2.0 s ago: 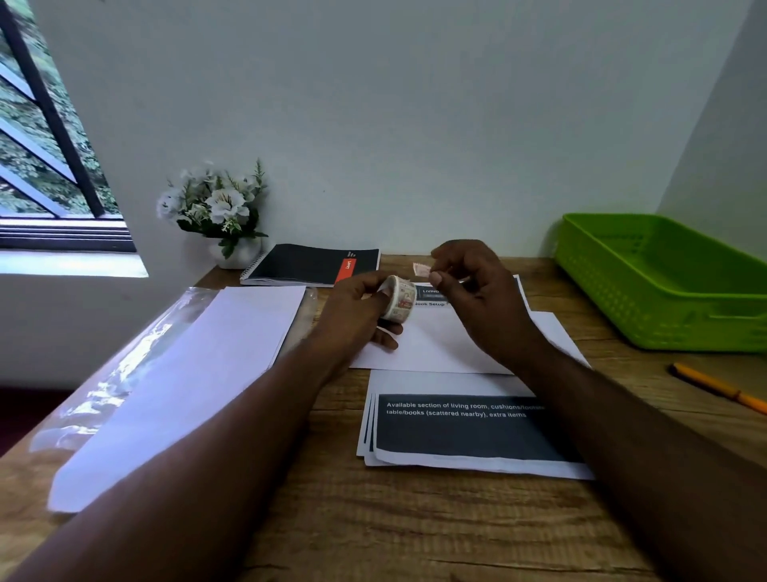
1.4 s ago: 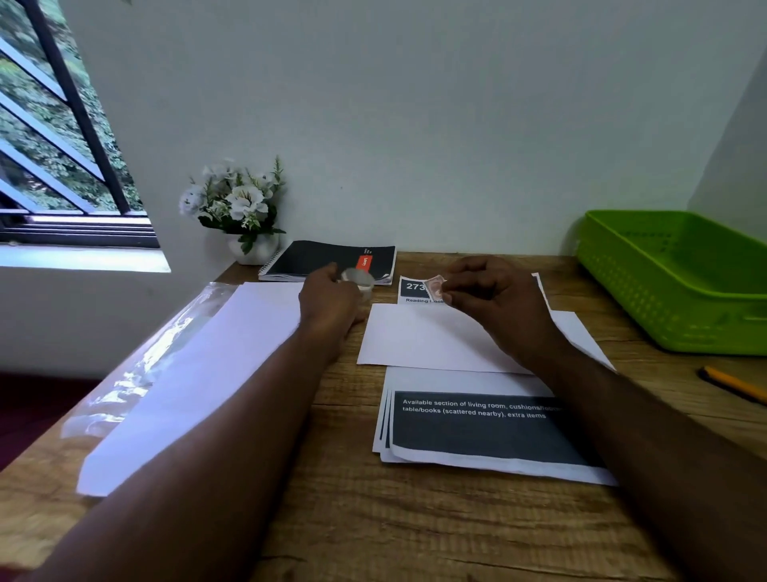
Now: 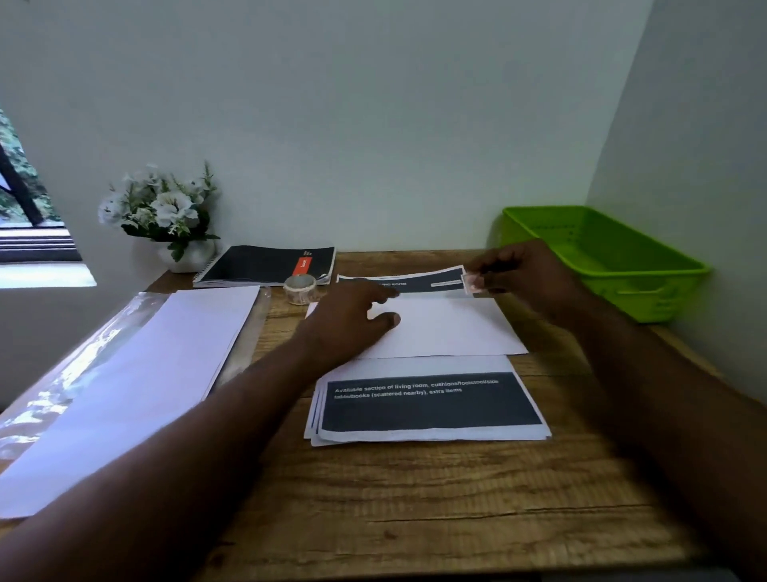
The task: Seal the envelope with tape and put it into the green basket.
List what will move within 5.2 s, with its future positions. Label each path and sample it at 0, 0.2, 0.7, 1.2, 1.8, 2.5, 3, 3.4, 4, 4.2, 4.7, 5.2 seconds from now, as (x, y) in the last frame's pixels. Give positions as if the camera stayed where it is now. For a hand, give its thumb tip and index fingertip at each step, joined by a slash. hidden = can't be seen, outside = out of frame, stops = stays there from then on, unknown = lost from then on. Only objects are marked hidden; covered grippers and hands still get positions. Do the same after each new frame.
small red stamp sticker: (473, 283) (491, 294) (490, 300) (491, 300) (491, 300) (491, 300) (492, 300) (487, 298) (485, 303) stops
left hand: (399, 312)/(396, 288) (460, 309)/(458, 289) (475, 321)/(467, 310) (475, 315)/(483, 289) (472, 316)/(479, 284) (472, 315)/(483, 292) (472, 316)/(483, 289) (473, 315)/(490, 299) (473, 317)/(489, 302) (473, 311)/(489, 299) (474, 316)/(487, 305) (468, 314)/(479, 303)
right hand: (472, 284)/(469, 270) (493, 288)/(487, 274) (492, 298)/(488, 273) (493, 298)/(485, 270) (493, 296)/(496, 260) (494, 299)/(497, 264) (492, 300)/(498, 264) (493, 299)/(497, 248) (490, 300)/(489, 263) (492, 298)/(490, 278) (486, 292)/(493, 289) (487, 289)/(495, 273)

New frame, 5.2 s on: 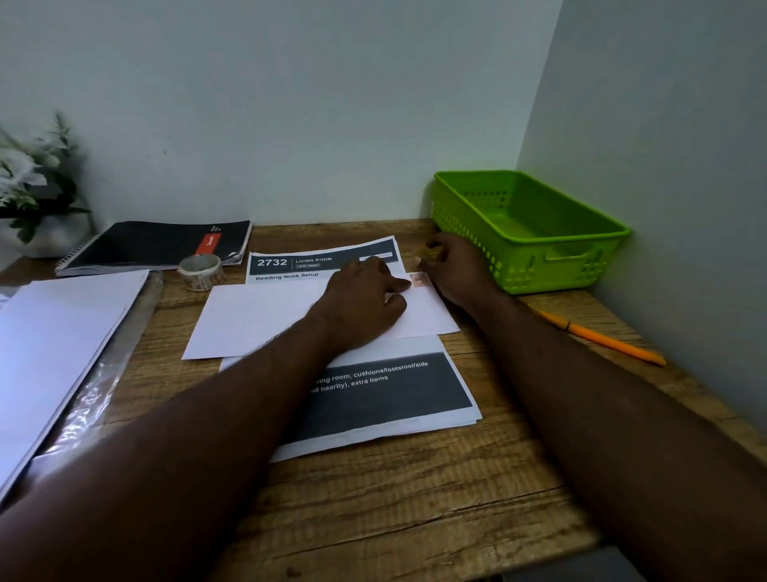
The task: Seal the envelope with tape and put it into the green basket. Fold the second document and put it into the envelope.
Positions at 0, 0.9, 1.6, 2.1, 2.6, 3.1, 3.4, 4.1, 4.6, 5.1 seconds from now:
small red stamp sticker: (419, 280) (428, 264) (442, 137) outside (416, 48) (471, 82) (474, 153) (462, 161) (454, 167) (454, 167)
white envelope: (312, 313) (321, 304) (342, 199) (453, 111) (479, 141) (519, 163) (524, 201) (502, 205) stops
left hand: (398, 291)/(411, 278) (407, 288)/(396, 232) (349, 136)/(344, 137) (407, 67)/(413, 49) (439, 123)/(447, 105) (483, 137)/(502, 127) (520, 171)/(530, 175) (542, 150)/(524, 161) (309, 273)/(310, 253) (297, 260)/(303, 229)
right hand: (420, 261)/(427, 244) (416, 269)/(422, 270) (476, 150)/(496, 121) (519, 268)/(528, 254) (555, 216)/(592, 158) (570, 209)/(569, 194) (574, 210)/(570, 220) (546, 187)/(539, 176) (343, 275)/(341, 267) (338, 278)/(337, 266)

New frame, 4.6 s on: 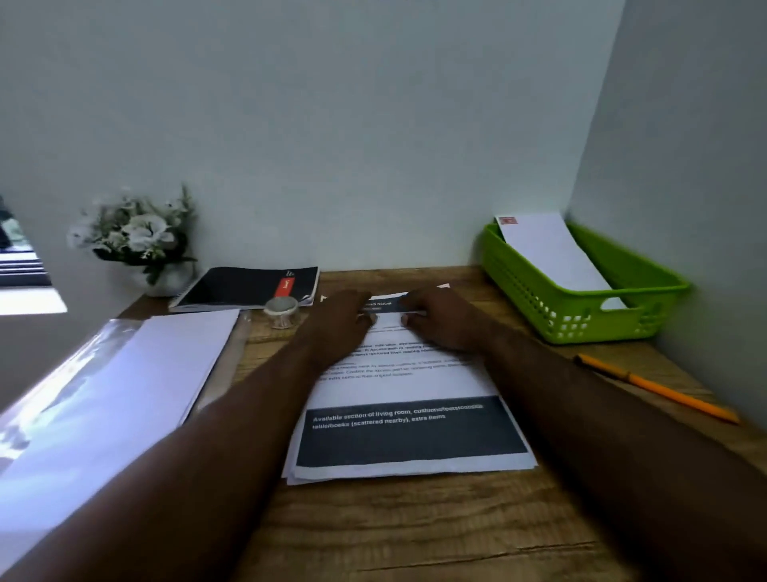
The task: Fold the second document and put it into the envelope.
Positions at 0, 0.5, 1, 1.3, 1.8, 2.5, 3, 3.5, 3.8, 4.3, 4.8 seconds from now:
printed reading nook document: (398, 366) (398, 366) (395, 356) (400, 372) (400, 376) (397, 373) (395, 373) (399, 325) (400, 339) (396, 347) (397, 349)
left hand: (372, 314)/(373, 297) (361, 303)/(367, 275) (356, 284)/(372, 274) (375, 304)/(373, 318) (379, 310)/(384, 310) (336, 309)/(337, 306) (371, 307)/(365, 306) (368, 283)/(377, 277) (380, 312)/(386, 322) (390, 321)/(385, 301) (390, 319)/(386, 297)
right hand: (403, 317)/(400, 309) (397, 320)/(395, 308) (425, 280)/(421, 279) (412, 328)/(405, 328) (400, 316)/(385, 311) (429, 310)/(435, 313) (403, 320)/(403, 304) (419, 284)/(418, 278) (412, 323)/(411, 319) (400, 319)/(384, 303) (405, 318)/(402, 305)

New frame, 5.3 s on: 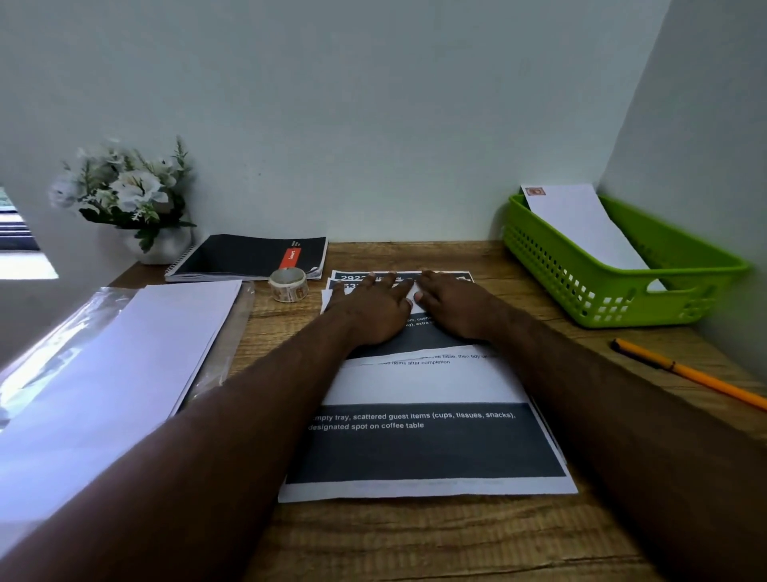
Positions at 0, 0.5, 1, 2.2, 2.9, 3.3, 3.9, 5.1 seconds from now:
printed reading nook document: (413, 324) (402, 321) (398, 320) (417, 301) (420, 299) (422, 298) (399, 300) (411, 251)
left hand: (407, 296)/(411, 273) (360, 304)/(350, 282) (364, 281)/(361, 274) (401, 294)/(407, 274) (401, 294)/(404, 275) (402, 294)/(409, 274) (367, 292)/(353, 278) (385, 227)/(379, 240)
right hand: (417, 293)/(414, 275) (420, 292)/(418, 276) (417, 294)/(417, 275) (430, 294)/(412, 286) (448, 290)/(443, 282) (442, 276)/(441, 263) (418, 291)/(416, 272) (436, 247)/(434, 237)

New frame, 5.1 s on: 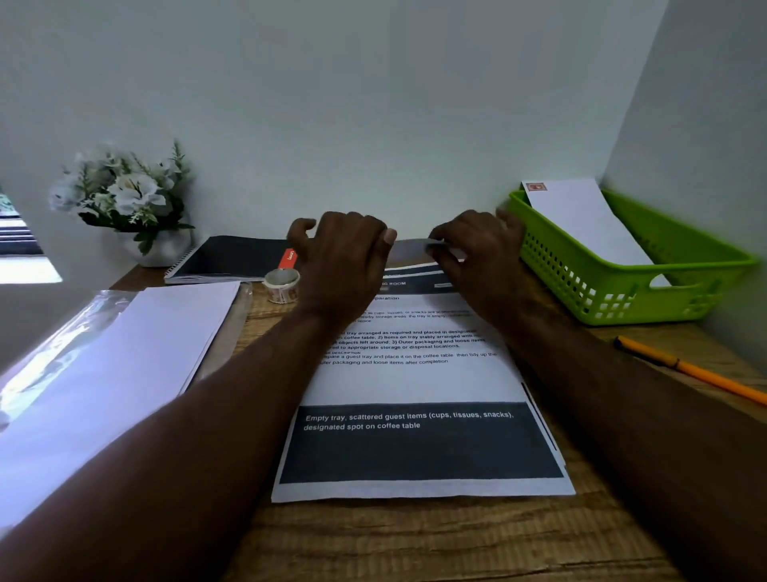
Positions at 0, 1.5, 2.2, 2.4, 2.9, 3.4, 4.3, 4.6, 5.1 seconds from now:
printed reading nook document: (409, 250) (415, 291) (406, 270) (411, 271) (412, 307) (384, 308) (428, 284) stops
white envelope: (114, 378) (114, 378) (114, 378) (114, 378) (114, 378) (114, 378) (147, 326) (316, 181) (291, 235)
left hand: (380, 226)/(375, 239) (354, 263)/(357, 266) (342, 244)/(353, 243) (330, 252)/(341, 251) (408, 289)/(394, 271) (373, 276)/(362, 259) (160, 220)/(154, 240) (257, 134)/(267, 173) (288, 235)/(281, 228)
right hand: (433, 245)/(432, 234) (471, 267)/(467, 271) (468, 249)/(452, 242) (490, 247)/(489, 244) (407, 288)/(399, 270) (406, 272)/(405, 245) (291, 285)/(269, 269) (355, 252)/(377, 201) (368, 279)/(376, 242)

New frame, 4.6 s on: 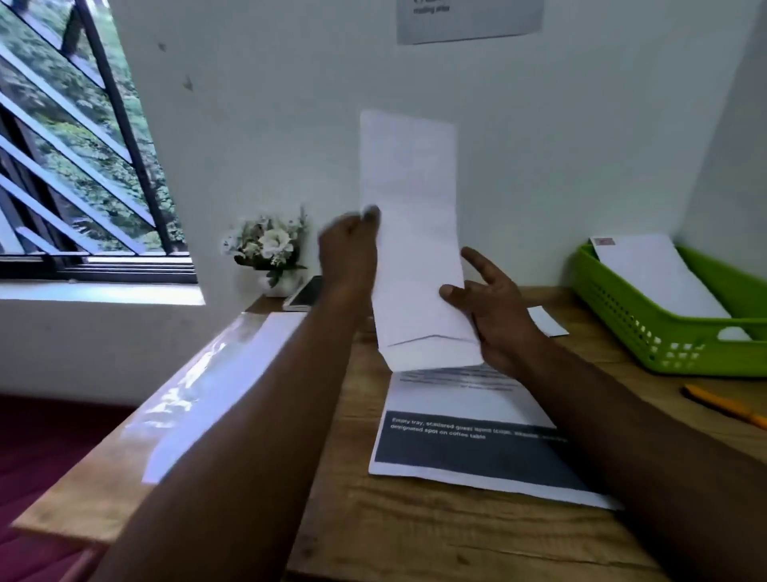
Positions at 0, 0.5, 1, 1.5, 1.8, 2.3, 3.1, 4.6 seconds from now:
printed reading nook document: (545, 322) (545, 322) (545, 322) (545, 322) (545, 322) (545, 322) (478, 329) (462, 353)
white envelope: (415, 240) (388, 277) (381, 287) (371, 288) (381, 287) (367, 300) (360, 291) (353, 292)
left hand: (376, 208)/(381, 234) (386, 277)/(379, 271) (341, 246)/(387, 270) (315, 259)/(364, 267) (328, 258)/(379, 265) (323, 253)/(350, 263) (330, 261)/(361, 262) (322, 264)/(362, 265)
right hand: (439, 293)/(457, 254) (446, 315)/(453, 286) (464, 314)/(457, 307) (434, 293)/(428, 313) (413, 340)/(420, 311) (412, 380)/(408, 321) (478, 345)/(475, 322) (471, 303)/(464, 297)

